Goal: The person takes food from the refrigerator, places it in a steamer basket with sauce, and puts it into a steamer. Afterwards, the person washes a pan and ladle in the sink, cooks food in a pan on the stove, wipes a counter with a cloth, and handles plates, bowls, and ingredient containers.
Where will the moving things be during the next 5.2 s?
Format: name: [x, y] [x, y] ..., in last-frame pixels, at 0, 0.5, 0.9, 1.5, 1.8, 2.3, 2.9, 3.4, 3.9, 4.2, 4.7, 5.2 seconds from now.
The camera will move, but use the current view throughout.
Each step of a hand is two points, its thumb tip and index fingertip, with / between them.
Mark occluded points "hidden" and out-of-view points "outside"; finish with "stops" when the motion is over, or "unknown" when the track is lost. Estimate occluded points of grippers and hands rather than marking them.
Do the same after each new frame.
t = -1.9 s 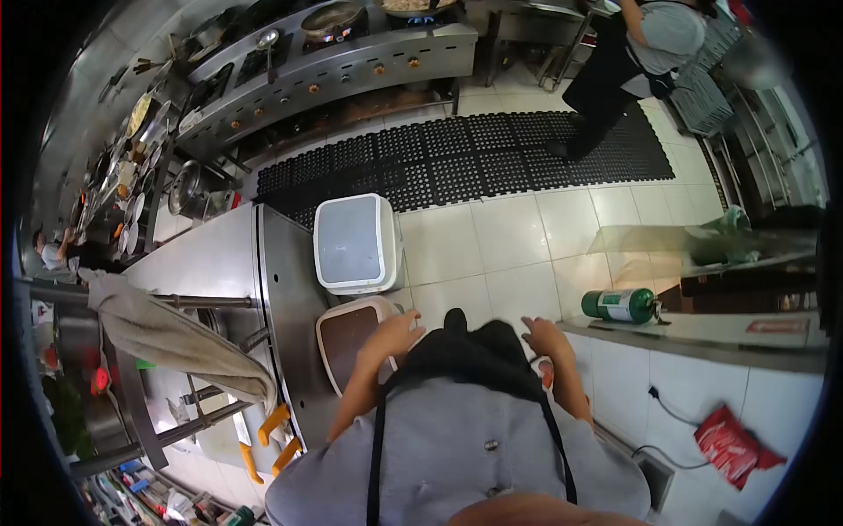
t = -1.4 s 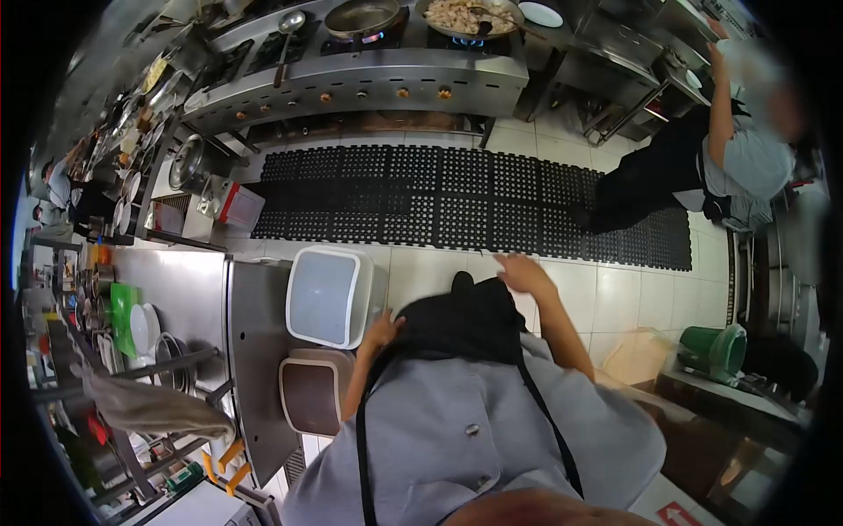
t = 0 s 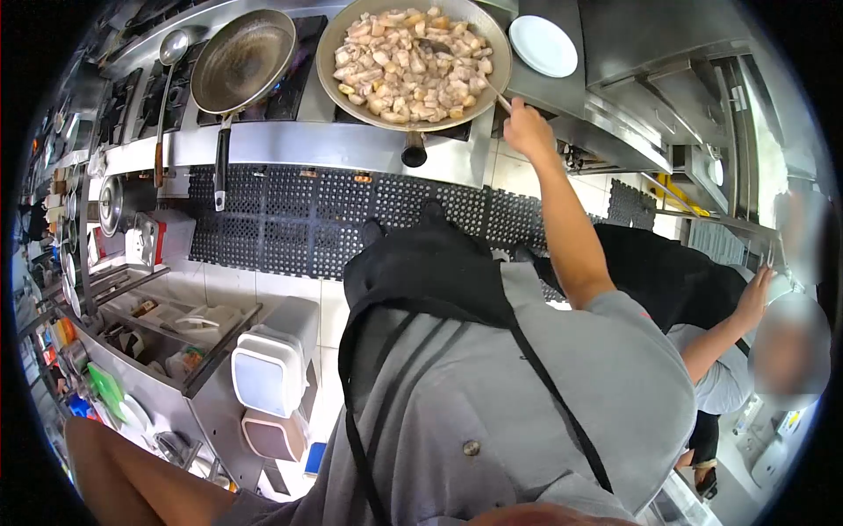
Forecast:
long metal stirring spoon: [474, 74] [518, 36] [484, 34] outside [453, 35] [477, 35] [450, 119] [478, 76] [487, 68] [455, 86] [465, 37] [478, 86]
left hand: outside/[174, 434] [405, 139]/[366, 116] [421, 150]/[397, 152] [413, 151]/[386, 152] [401, 147]/[379, 146] [400, 146]/[377, 147] [402, 147]/[380, 142] [399, 143]/[380, 140] [419, 147]/[400, 146] [417, 144]/[399, 141] [415, 146]/[395, 137] [429, 142]/[408, 139]
right hand: [509, 118]/[514, 109] [551, 76]/[558, 78] [501, 54]/[509, 57] [516, 14]/[526, 14] [475, 44]/[485, 43] [523, 61]/[535, 58] [520, 155]/[496, 126] [533, 106]/[529, 94] [513, 94]/[524, 102] [480, 104]/[498, 125] [510, 76]/[518, 76] [561, 158]/[543, 125]

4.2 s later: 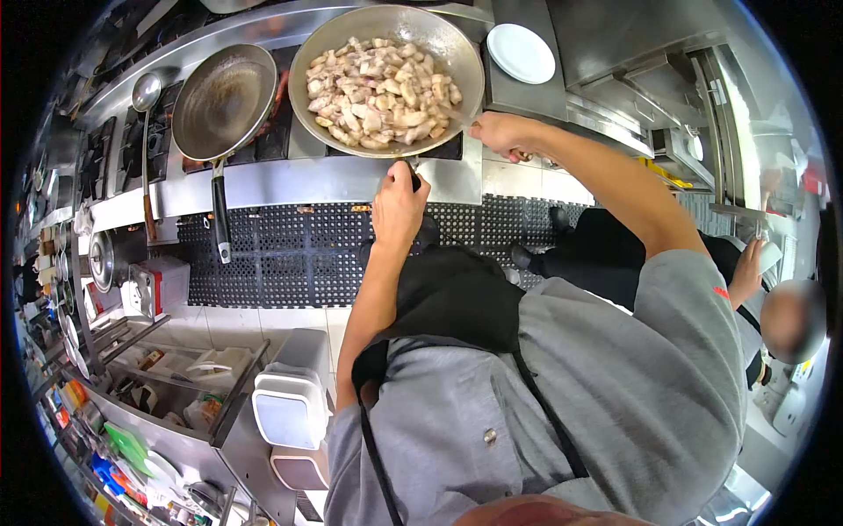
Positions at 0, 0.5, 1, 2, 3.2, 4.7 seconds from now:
long metal stirring spoon: [457, 121] [466, 72] [494, 133] [439, 123] [454, 42] [482, 100]
left hand: [418, 176]/[400, 175] [417, 178]/[395, 171] [430, 172]/[408, 172] [430, 174]/[411, 171] [372, 169]/[353, 167] [398, 176]/[371, 173]
right hand: [473, 127]/[492, 146] [502, 98]/[508, 96] [560, 176]/[540, 146] [484, 163]/[460, 130] [495, 49]/[498, 44] [545, 149]/[537, 127]

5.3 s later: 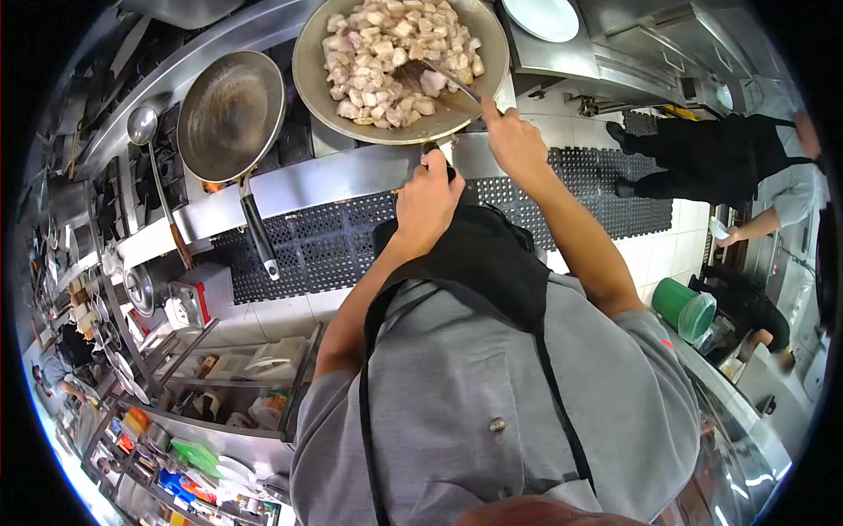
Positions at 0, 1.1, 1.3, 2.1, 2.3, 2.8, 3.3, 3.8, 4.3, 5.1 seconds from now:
large frying pan of meat chunks: [400, 60] [414, 56] [414, 58] [405, 61] [402, 66] [406, 66] [412, 64] [420, 61] [418, 64] [413, 67]
long metal stirring spoon: [461, 85] [493, 49] [506, 31] [493, 68] [486, 71] [483, 19] [493, 43] [509, 64] [507, 46] [483, 82]
left hand: [457, 177]/[432, 164] [446, 171]/[429, 163] [448, 172]/[429, 165] [448, 168]/[429, 161] [446, 169]/[427, 163] [430, 172]/[412, 166] [433, 170]/[418, 160] [475, 163]/[446, 155] [477, 163]/[449, 156] [471, 168]/[450, 151]
right hand: [502, 126]/[499, 107] [534, 70]/[539, 70] [553, 56]/[558, 55] [527, 89]/[536, 103] [528, 97]/[538, 99] [505, 25]/[513, 24] [530, 51]/[536, 53] [572, 97]/[556, 70] [592, 72]/[561, 39] [535, 113]/[529, 96]

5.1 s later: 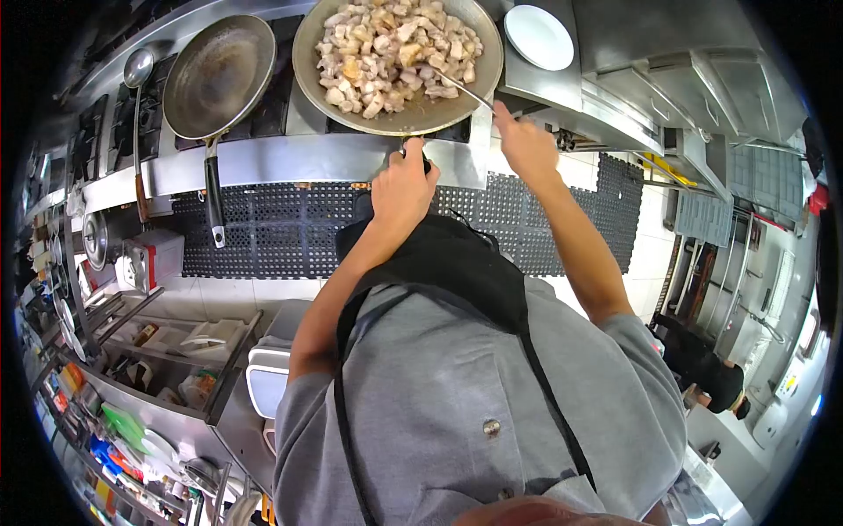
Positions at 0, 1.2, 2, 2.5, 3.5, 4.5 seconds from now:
long metal stirring spoon: [462, 88] [459, 4] outside [421, 6] [463, 102] [491, 65]
left hand: [431, 167]/[413, 147] [359, 157]/[347, 143] [363, 155]/[349, 148] [364, 153]/[347, 146] [430, 187]/[427, 161] [402, 307]/[381, 315]
right hand: [507, 126]/[505, 109] [478, 6]/[481, 3] outside outside [503, 143]/[500, 128] [508, 102]/[507, 74]

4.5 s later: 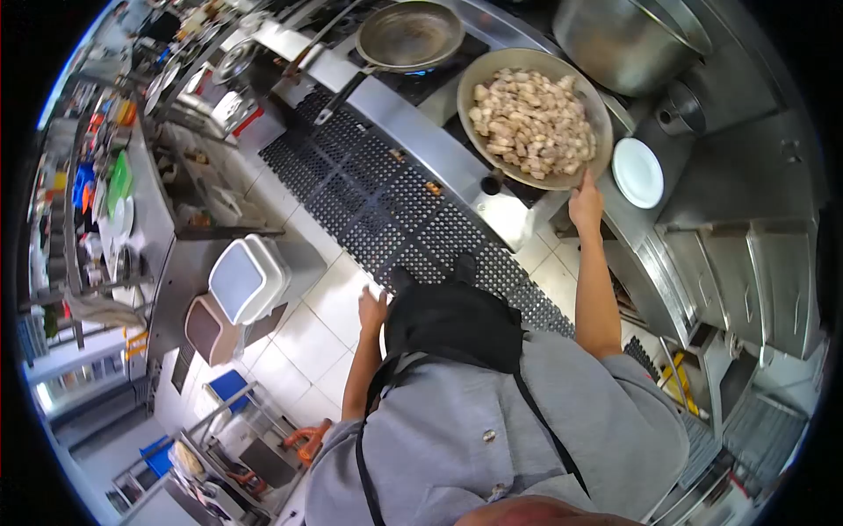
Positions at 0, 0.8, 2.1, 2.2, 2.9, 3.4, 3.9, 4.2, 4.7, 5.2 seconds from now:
small clear plastic bag: hidden hidden hidden hidden hidden hidden hidden hidden [67, 259] [86, 183]
left hand: [385, 292]/[365, 287] [316, 411]/[320, 413] [155, 386]/[156, 387] [159, 384]/[162, 386] [117, 325]/[119, 326] [76, 285]/[77, 286] [62, 316]/[62, 318] [59, 320]/[60, 323] [67, 251]/[67, 252] [84, 184]/[85, 182]
right hand: [578, 190]/[590, 170] [378, 351]/[393, 340] [139, 361]/[141, 358] [132, 346]/[134, 344] [108, 279]/[110, 275] [97, 240]/[98, 237] [92, 235]/[93, 233] [98, 232]/[100, 230] [82, 232]/[84, 229] [86, 187]/[88, 187]

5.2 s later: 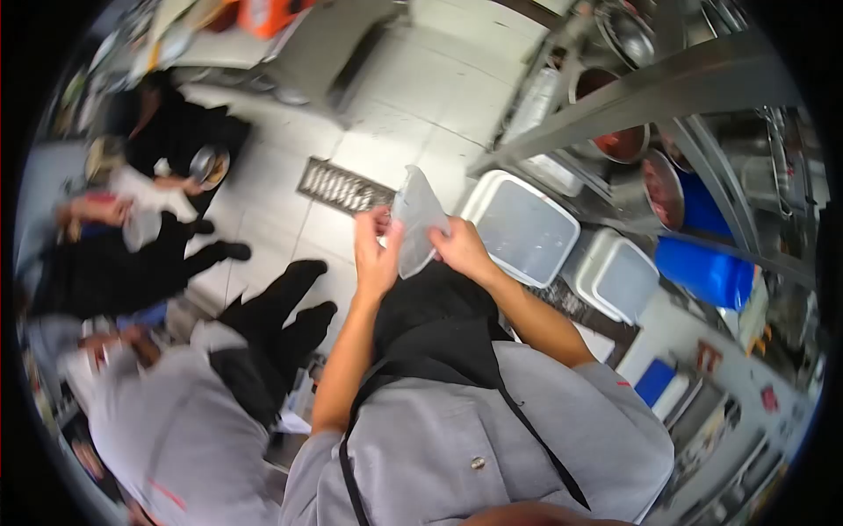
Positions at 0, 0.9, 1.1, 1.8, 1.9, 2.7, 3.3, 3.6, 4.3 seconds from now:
small clear plastic bag: [418, 221] [436, 56] [441, 50] [451, 59] [443, 61] outside outside outside outside
clear plastic tub of brown spice: hidden hidden hidden [591, 38] [591, 38] [500, 4] outside outside outside
round clear plastic lid: hidden hidden hidden [601, 35] [601, 35] outside outside outside hidden
left hand: [400, 230]/[390, 220] [425, 54]/[432, 57] [428, 48]/[430, 49] [442, 61]/[441, 57] [436, 61]/[435, 59] outside outside outside outside
right hand: [429, 239]/[428, 241] [449, 65]/[449, 66] [443, 63]/[450, 58] [523, 41]/[529, 41] [575, 50]/[590, 57] [519, 22]/[523, 27] outside outside/[578, 4] [510, 10]/[515, 14]

